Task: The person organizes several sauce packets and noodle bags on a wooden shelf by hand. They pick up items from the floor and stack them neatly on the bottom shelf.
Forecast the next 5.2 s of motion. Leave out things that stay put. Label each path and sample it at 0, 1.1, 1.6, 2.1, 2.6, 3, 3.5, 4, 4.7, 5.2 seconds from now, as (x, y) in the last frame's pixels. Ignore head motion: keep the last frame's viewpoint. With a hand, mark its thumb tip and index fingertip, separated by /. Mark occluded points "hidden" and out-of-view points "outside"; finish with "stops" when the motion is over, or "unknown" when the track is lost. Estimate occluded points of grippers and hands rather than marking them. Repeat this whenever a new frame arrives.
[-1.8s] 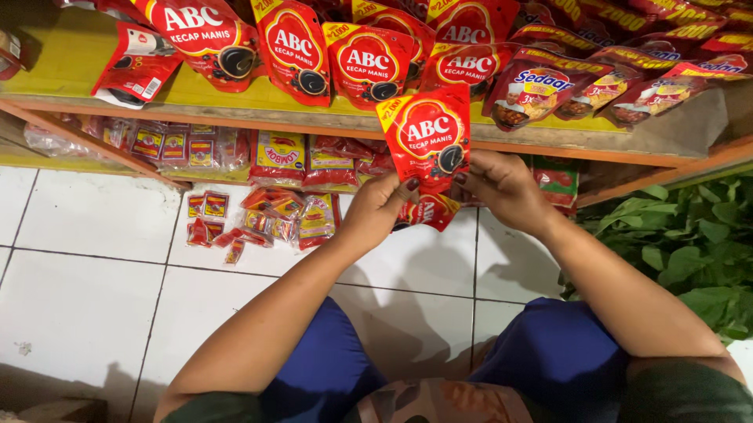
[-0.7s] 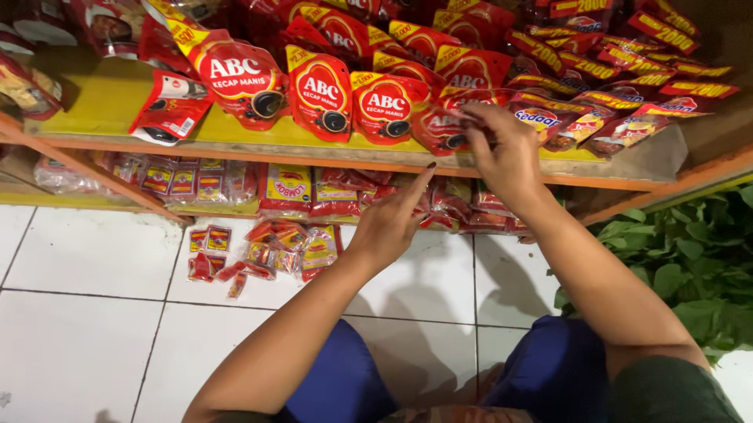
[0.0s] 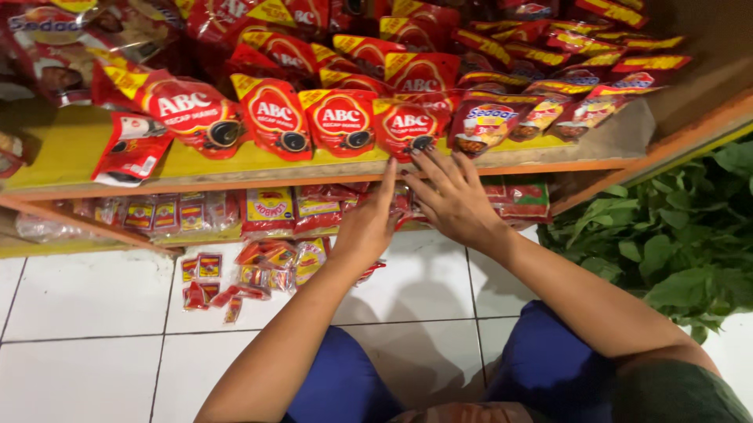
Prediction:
small red ABC soy sauce pouch: hidden (413, 212) (403, 210) (392, 220) (362, 223) (347, 222) (342, 228) (303, 234) (255, 186) (272, 177)
large red ABC soy sauce pouch: (188, 110) (188, 110) (188, 110) (188, 110) (188, 110) (188, 110) (188, 110) (188, 110) (181, 126) (192, 101)
left hand: (398, 216)/(387, 156) (392, 211)/(389, 197) (386, 214)/(387, 210) (374, 221)/(377, 207) (332, 211)/(347, 208) (320, 206)/(335, 216) (317, 209)/(336, 205) (269, 211)/(293, 205) (246, 192)/(241, 194) (261, 168)/(261, 165)
right hand: (418, 199)/(408, 173) (435, 213)/(421, 205) (407, 239)/(402, 217) (405, 251)/(414, 247) (386, 264)/(385, 251) (373, 255)/(373, 248) (369, 256)/(371, 251) (357, 254)/(361, 252) (184, 109)/(163, 64) (206, 67)/(205, 51)

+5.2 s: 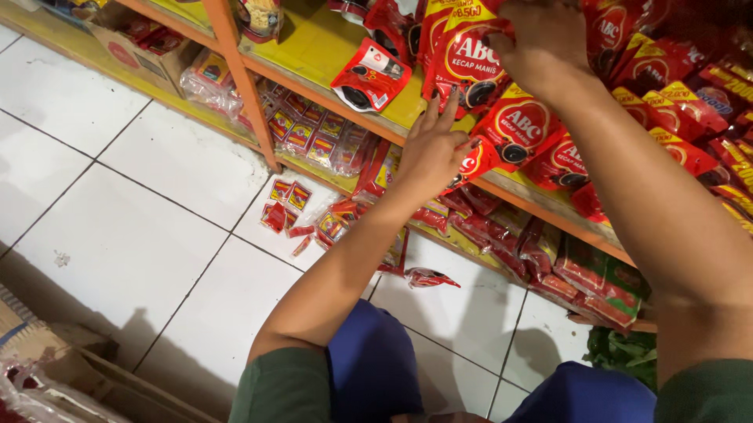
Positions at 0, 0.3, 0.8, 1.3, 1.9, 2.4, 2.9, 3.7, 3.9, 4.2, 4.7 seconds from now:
small red ABC soy sauce pouch: (473, 161) (479, 162) (528, 181) (486, 178) (488, 103) (495, 101) (465, 169) stops
small red ABC soy sauce pouch: (429, 278) (429, 278) (429, 278) (429, 278) (429, 278) (429, 278) (429, 278) (429, 278) (413, 296) (416, 305) (514, 336)
small red ABC soy sauce pouch: (521, 127) (521, 127) (524, 110) (525, 133) stops
left hand: (469, 147)/(466, 144) (465, 156)/(456, 158) (501, 172)/(495, 169) (462, 159)/(469, 152) (472, 141)/(452, 94) (485, 142)/(467, 92) (461, 206)/(445, 158) (386, 308)/(380, 261) (385, 323)/(383, 277) (393, 339)/(379, 285) (507, 324)/(502, 306)
right hand: (496, 38)/(504, 24) (527, 63)/(553, 34) (546, 90)/(555, 97) (487, 194)/(510, 139) (500, 149)/(514, 116) (465, 203)/(486, 164) (469, 241)/(477, 211) (405, 288)/(407, 261) (425, 303)/(428, 284) (431, 297)/(430, 299) (546, 343)/(545, 332)

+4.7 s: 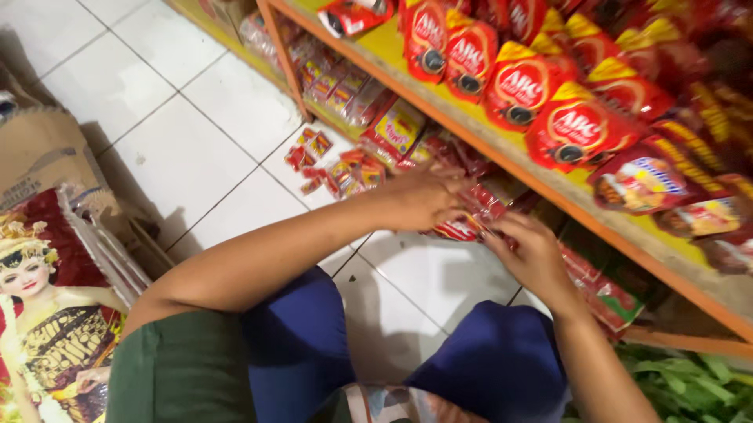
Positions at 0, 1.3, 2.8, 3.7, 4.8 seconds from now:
small red ABC soy sauce pouch: (459, 228) (486, 191) (428, 128) hidden (288, 131)
large red ABC soy sauce pouch: (355, 14) (355, 14) (380, 11) (359, 106) hidden
left hand: (456, 218)/(459, 209) (470, 161)/(503, 107) (395, 47)/(374, 8) (341, 97)/(346, 84) outside
right hand: (485, 234)/(488, 227) (526, 182)/(517, 177) (452, 93)/(441, 99) (382, 50)/(370, 63) outside

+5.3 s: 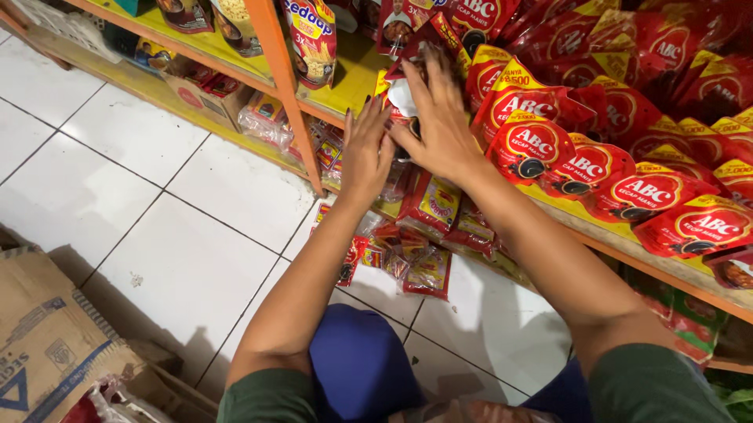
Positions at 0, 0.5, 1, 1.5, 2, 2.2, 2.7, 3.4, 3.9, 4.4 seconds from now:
large red ABC soy sauce pouch: (384, 92) (373, 160) (409, 158) (375, 135) (369, 172) (365, 187) (370, 181) (367, 188) (370, 181) (376, 177)
maroon Sedaap sauce pouch: (411, 89) (394, 123) (365, 170) (322, 180) (323, 221) (322, 235) (322, 231) (317, 234) (320, 229) (320, 226)
maroon Sedaap sauce pouch: (402, 26) (402, 26) (416, 34) (397, 118) (392, 155) (389, 152) (384, 90) (386, 87) (389, 63) (380, 43)
left hand: (389, 133)/(388, 107) (372, 152)/(369, 140) (361, 165)/(359, 155) (322, 176)/(320, 170) (320, 214)/(319, 207) (322, 225)/(320, 223) (328, 223)/(322, 215) (325, 225)/(320, 215) (327, 224)/(322, 216) (324, 220)/(324, 217)
right hand: (394, 125)/(408, 60) (403, 174)/(391, 154) (395, 93)/(400, 55) (402, 146)/(397, 128) (383, 157)/(403, 95) (383, 156)/(405, 114) (369, 63)/(392, 48) (392, 151)/(388, 119) (378, 114)/(391, 110) (373, 103)/(380, 105)

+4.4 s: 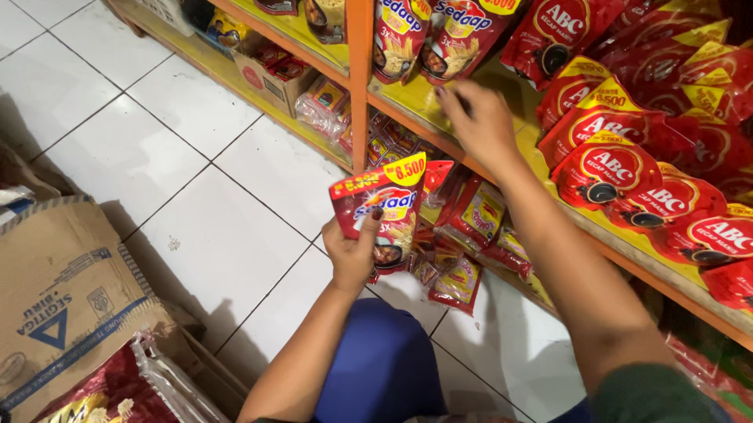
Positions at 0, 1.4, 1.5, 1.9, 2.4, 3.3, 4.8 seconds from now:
large red ABC soy sauce pouch: (437, 176) (517, 71) (522, 67) (555, 65) hidden hidden hidden
maroon Sedaap sauce pouch: (380, 216) (497, 118) (503, 116) (492, 81) (482, 85) hidden hidden
left hand: (377, 211)/(377, 208) (482, 140)/(425, 115) (487, 135)/(435, 103) (474, 115)/(441, 76) (469, 99)/(423, 62) (448, 159)/(426, 134) (391, 280)/(374, 253)
right hand: (442, 100)/(447, 104) (492, 147)/(559, 112) (493, 144)/(558, 106) (494, 112)/(557, 77) (489, 126)/(556, 78) (462, 199)/(491, 152) (420, 318)/(420, 290)

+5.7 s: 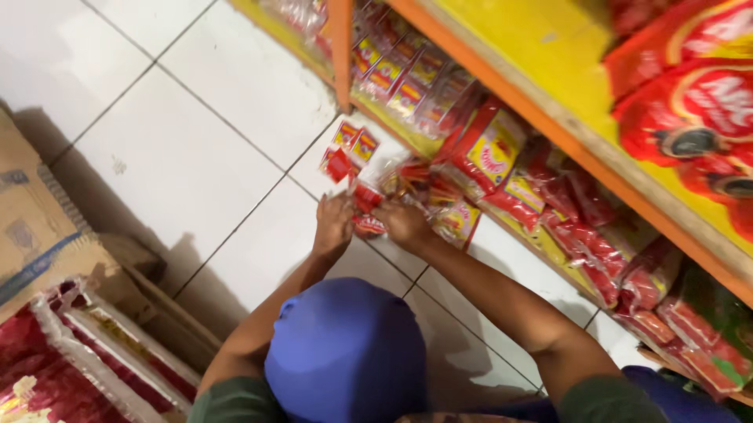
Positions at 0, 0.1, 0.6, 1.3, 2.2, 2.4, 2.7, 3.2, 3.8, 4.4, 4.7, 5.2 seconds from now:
small red ABC soy sauce pouch: (366, 211) (375, 214) (524, 104) outside outside outside hidden hidden hidden hidden hidden hidden
strip of small red and yellow sachets: hidden hidden (387, 229) (387, 229) (387, 229) (387, 229) (387, 229) (387, 229) (381, 216) (377, 209) (355, 187) (352, 166)
strip of red and orange sachets: hidden hidden (388, 210) (388, 210) (388, 210) (388, 210) (388, 210) (388, 210) (388, 210) (425, 225) (390, 221) (370, 199)
left hand: (355, 220)/(357, 206) (364, 208)/(366, 203) (478, 34)/outside (535, 6)/outside unknown
right hand: (383, 218)/(376, 214) (394, 211)/(386, 208) (585, 58)/(581, 63) outside (473, 109)/(526, 27) (472, 113)/(529, 33) (485, 121)/(546, 49) (500, 172)/(526, 129) (408, 190)/(402, 162) (421, 219)/(426, 199) (392, 215)/(395, 201) (413, 207)/(413, 194)

